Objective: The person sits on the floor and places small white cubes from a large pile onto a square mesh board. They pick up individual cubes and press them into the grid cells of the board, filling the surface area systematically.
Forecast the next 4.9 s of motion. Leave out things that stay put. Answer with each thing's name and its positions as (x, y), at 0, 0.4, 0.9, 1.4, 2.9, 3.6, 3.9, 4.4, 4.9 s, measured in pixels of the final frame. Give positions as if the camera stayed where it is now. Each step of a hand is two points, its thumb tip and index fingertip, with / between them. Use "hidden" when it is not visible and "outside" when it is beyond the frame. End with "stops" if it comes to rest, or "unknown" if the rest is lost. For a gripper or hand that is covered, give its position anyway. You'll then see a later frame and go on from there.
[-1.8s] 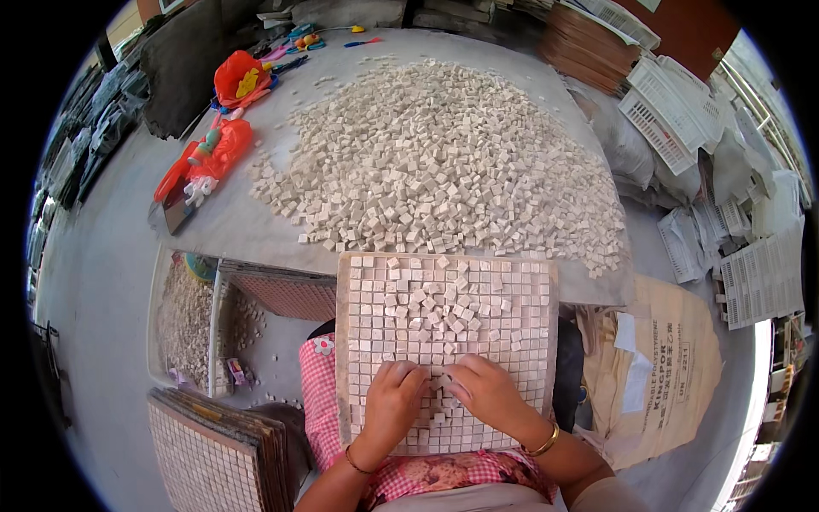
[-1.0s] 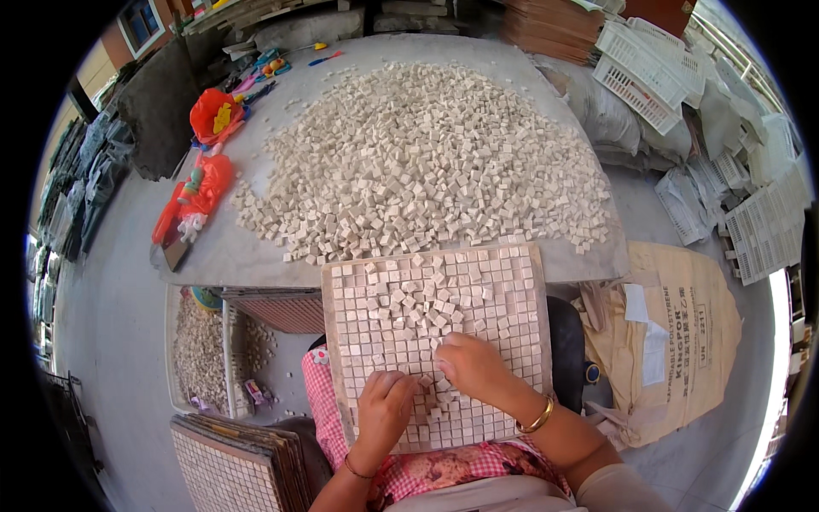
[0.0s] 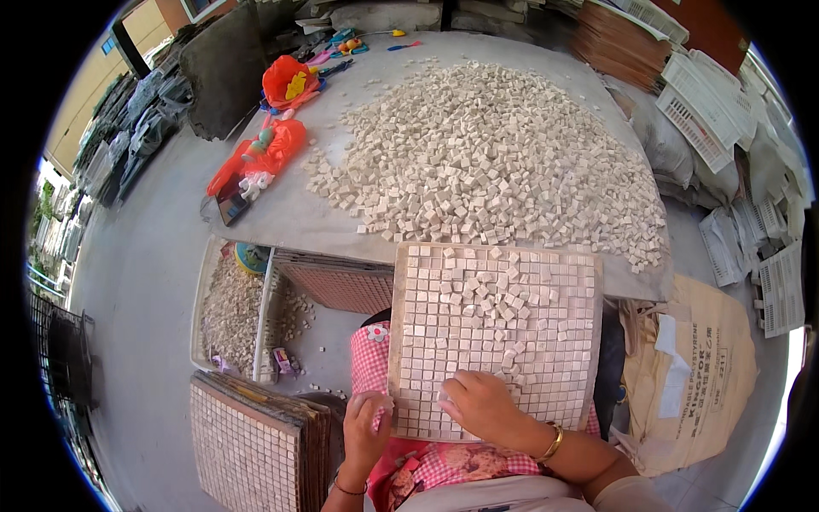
left hand: (386, 409)/(386, 400) (408, 402)/(410, 393) (397, 400)/(401, 391) (411, 405)/(393, 385) (449, 408)/(453, 404) (458, 405)/(459, 401) (474, 399)/(476, 394) (442, 413)/(444, 407) (463, 417)/(467, 409)
right hand: (443, 406)/(449, 392) (463, 405)/(471, 394) (414, 417)/(420, 403) (475, 390)/(481, 380) (484, 384)/(487, 377) (500, 375)/(502, 367) (498, 391)/(507, 377) (467, 418)/(474, 408) (485, 416)/(484, 408)

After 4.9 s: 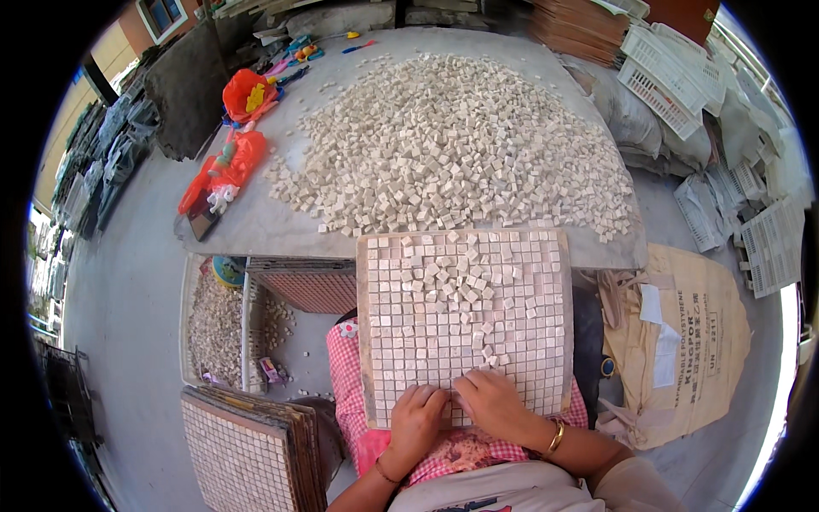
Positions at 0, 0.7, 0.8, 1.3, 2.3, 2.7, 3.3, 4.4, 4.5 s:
left hand: (443, 404)/(445, 397) (443, 409)/(442, 408) (444, 409)/(443, 407) (407, 403)/(405, 401) (457, 390)/(459, 380) (462, 383)/(465, 370) (437, 374)/(442, 371) (465, 389)/(471, 376) (465, 389)/(470, 375)
right hand: (464, 402)/(462, 394) (490, 393)/(492, 377) (487, 393)/(489, 376) (470, 402)/(474, 387) (476, 404)/(479, 392) (493, 381)/(492, 368) (483, 375)/(488, 368) (489, 383)/(493, 373) (488, 382)/(493, 372)

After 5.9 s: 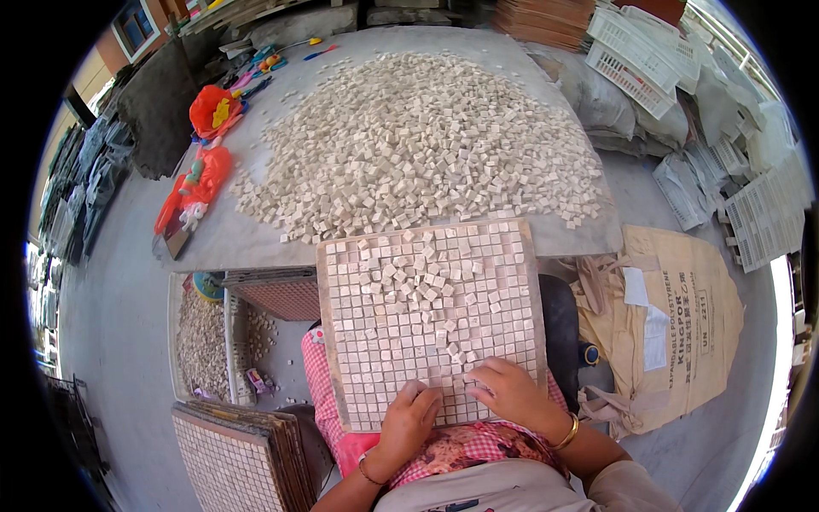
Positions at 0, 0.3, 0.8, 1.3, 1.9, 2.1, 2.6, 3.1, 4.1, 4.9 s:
left hand: (437, 404)/(439, 395) (435, 408)/(435, 400) (438, 407)/(439, 396) (435, 407)/(438, 393) (418, 399)/(417, 394) (416, 406)/(415, 401) (421, 412)/(421, 409) (421, 413)/(422, 411) (433, 363)/(431, 348) (379, 354)/(392, 358)
right hand: (472, 391)/(473, 380) (465, 391)/(467, 386) (466, 389)/(465, 385) (465, 386)/(467, 382) (478, 375)/(482, 372) (484, 390)/(485, 385) (474, 403)/(474, 396) (478, 417)/(476, 404) (459, 348)/(458, 336) (445, 386)/(448, 379)

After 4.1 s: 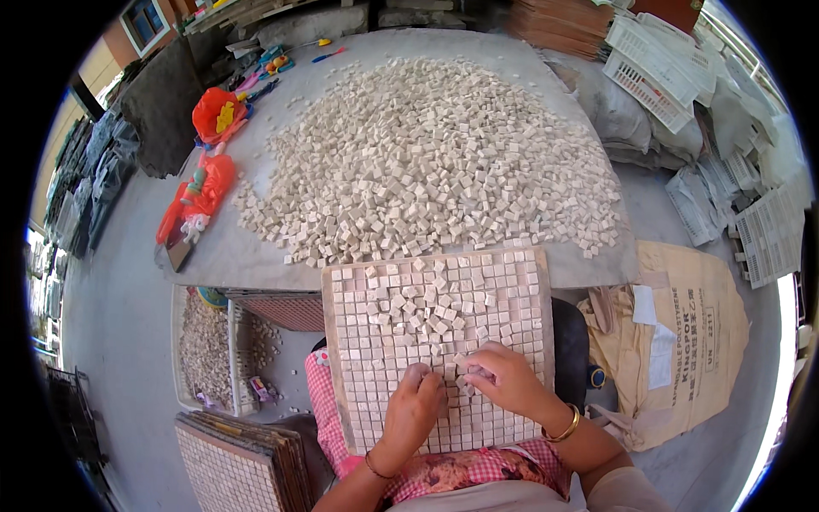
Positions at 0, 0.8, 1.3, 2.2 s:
left hand: (439, 391)/(438, 377) (385, 384)/(398, 389) (424, 382)/(428, 359) (400, 376)/(403, 363)
right hand: (467, 379)/(466, 368) (451, 415)/(454, 409) (455, 401)/(457, 392) (443, 355)/(441, 338)

